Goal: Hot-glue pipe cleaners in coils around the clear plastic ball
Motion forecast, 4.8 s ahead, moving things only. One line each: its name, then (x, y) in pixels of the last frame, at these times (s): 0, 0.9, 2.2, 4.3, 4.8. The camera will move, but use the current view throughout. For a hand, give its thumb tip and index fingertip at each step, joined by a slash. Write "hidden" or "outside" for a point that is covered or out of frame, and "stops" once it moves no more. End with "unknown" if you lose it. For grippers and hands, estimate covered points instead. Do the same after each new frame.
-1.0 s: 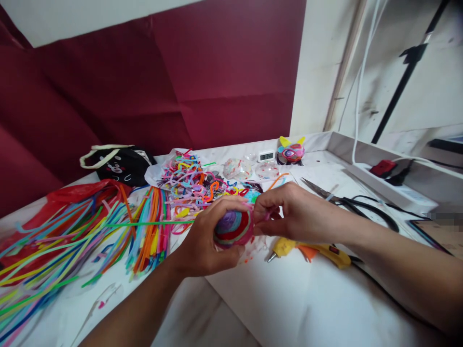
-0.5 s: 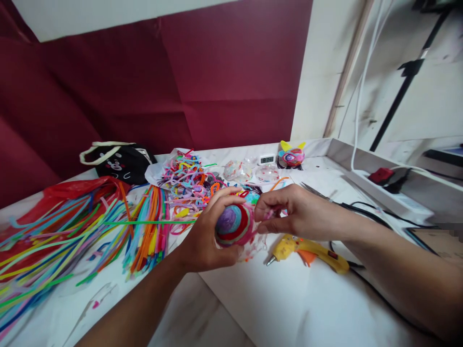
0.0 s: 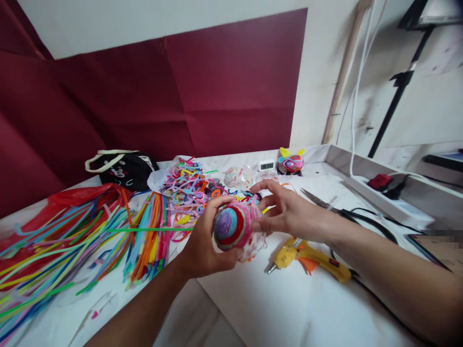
clear plastic ball with colorful coils: (235, 227) (236, 218) (239, 224) (247, 236) (247, 236)
yellow hot glue gun: (292, 253) (292, 253) (295, 249) (335, 263) (334, 263)
pink pipe cleaner: (248, 222) (240, 216) (248, 221) (270, 234) (270, 235)
left hand: (239, 248)/(233, 201) (243, 235)/(236, 205) (242, 233)/(244, 209) (253, 249)/(258, 221) (254, 250)/(259, 222)
right hand: (247, 231)/(251, 194) (242, 223)/(254, 186) (321, 263)/(314, 260) (332, 277)/(321, 259) (332, 278)/(320, 258)

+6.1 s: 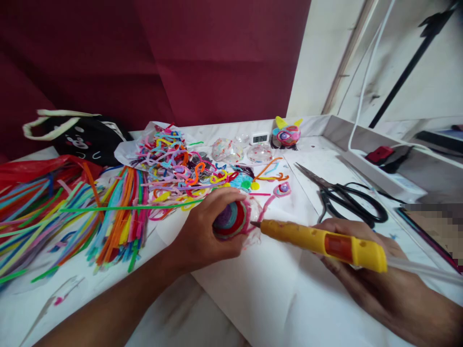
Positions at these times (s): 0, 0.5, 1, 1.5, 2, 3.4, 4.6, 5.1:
clear plastic ball with colorful coils: (232, 218) (233, 218) (234, 219) (234, 219) (234, 221) stops
yellow hot glue gun: (326, 243) (324, 249) (325, 244) (325, 244) (328, 242) (334, 239) (339, 243) (338, 247)
pink pipe cleaner: (260, 217) (261, 218) (261, 217) (261, 219) (262, 223) (264, 235) (265, 244) (263, 241)
left hand: (241, 231)/(245, 199) (241, 231)/(245, 198) (240, 231)/(244, 196) (240, 233)/(243, 196) (239, 236)/(244, 194) (239, 248)/(247, 199) stops
right hand: (330, 255)/(317, 235) (333, 260)/(318, 244) (333, 257)/(322, 237) (333, 255)/(321, 237) (332, 252)/(322, 234) (333, 249)/(326, 231) (339, 251)/(327, 231) (346, 256)/(329, 238)

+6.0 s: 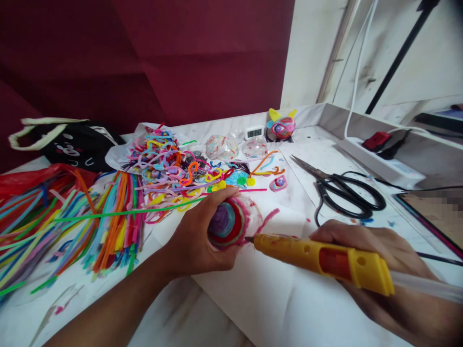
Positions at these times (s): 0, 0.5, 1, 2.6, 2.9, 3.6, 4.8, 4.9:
clear plastic ball with colorful coils: (229, 222) (229, 223) (230, 226) (223, 216) (212, 205) (219, 215) (222, 223) (223, 226)
yellow hot glue gun: (324, 258) (328, 245) (332, 235) (331, 188) (292, 222) (278, 259) stops
pink pipe cleaner: (257, 232) (256, 237) (257, 238) (250, 225) (235, 208) (245, 221) stops
left hand: (236, 242)/(238, 193) (233, 243)/(238, 194) (234, 248)/(240, 196) (225, 239)/(228, 183) (216, 223)/(209, 170) (228, 236)/(224, 180) (231, 246)/(232, 189) (232, 247)/(235, 190)
right hand: (338, 262)/(320, 254) (341, 252)/(322, 239) (341, 244)/(326, 229) (322, 212)/(325, 205) (300, 249)/(301, 236) (272, 233)/(252, 200) (248, 221)/(256, 227) (249, 222)/(258, 227)

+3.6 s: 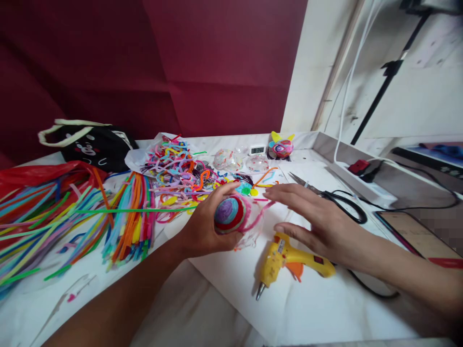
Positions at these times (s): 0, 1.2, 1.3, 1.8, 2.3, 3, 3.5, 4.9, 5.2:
clear plastic ball with colorful coils: (234, 214) (237, 220) (237, 222) (243, 231) (243, 237) (234, 231) (232, 230) (230, 224) (229, 224)
pink pipe cleaner: (255, 220) (256, 220) (257, 222) (261, 231) (261, 236) (248, 231) (245, 234) (242, 225) (241, 225)
left hand: (240, 233)/(239, 185) (242, 241)/(247, 193) (243, 242)/(249, 194) (240, 251)/(256, 202) (241, 256)/(260, 209) (228, 253)/(250, 205) (231, 257)/(244, 196) (245, 238)/(235, 216) (243, 239)/(235, 215)
right hand: (279, 228)/(264, 201) (259, 218)/(265, 224) (259, 220)/(266, 224) (264, 222)/(270, 226) (264, 227)/(263, 229) (251, 229)/(246, 225) (248, 233)/(229, 217) (243, 233)/(229, 216) (242, 235)/(228, 218)

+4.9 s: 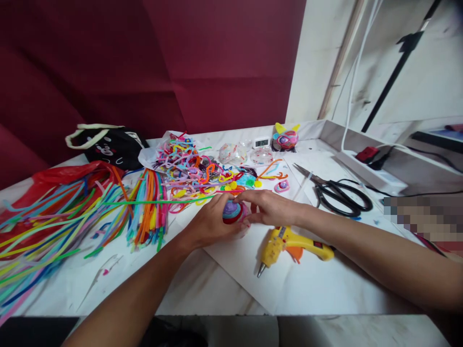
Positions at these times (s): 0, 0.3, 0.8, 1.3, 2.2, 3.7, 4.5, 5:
clear plastic ball with colorful coils: (234, 212) (233, 212) (228, 206) (227, 205) (229, 207) (218, 194) (227, 202) (230, 204)
yellow hot glue gun: (279, 242) (279, 242) (279, 242) (279, 242) (279, 242) (281, 222) (305, 203) (301, 209)
pink pipe cleaner: (245, 213) (244, 213) (240, 207) (239, 207) (241, 207) (227, 192) (237, 201) (241, 203)
left hand: (247, 225)/(238, 205) (245, 225)/(238, 204) (238, 218)/(234, 192) (237, 217)/(234, 192) (235, 220)/(235, 192) (222, 202)/(217, 180) (233, 214)/(227, 184) (235, 218)/(231, 185)
right hand: (245, 221)/(232, 206) (244, 222)/(231, 207) (245, 217)/(239, 200) (243, 213)/(242, 198) (242, 212)/(239, 196) (306, 231)/(291, 220) (293, 220)/(296, 213) (291, 225)/(291, 214)

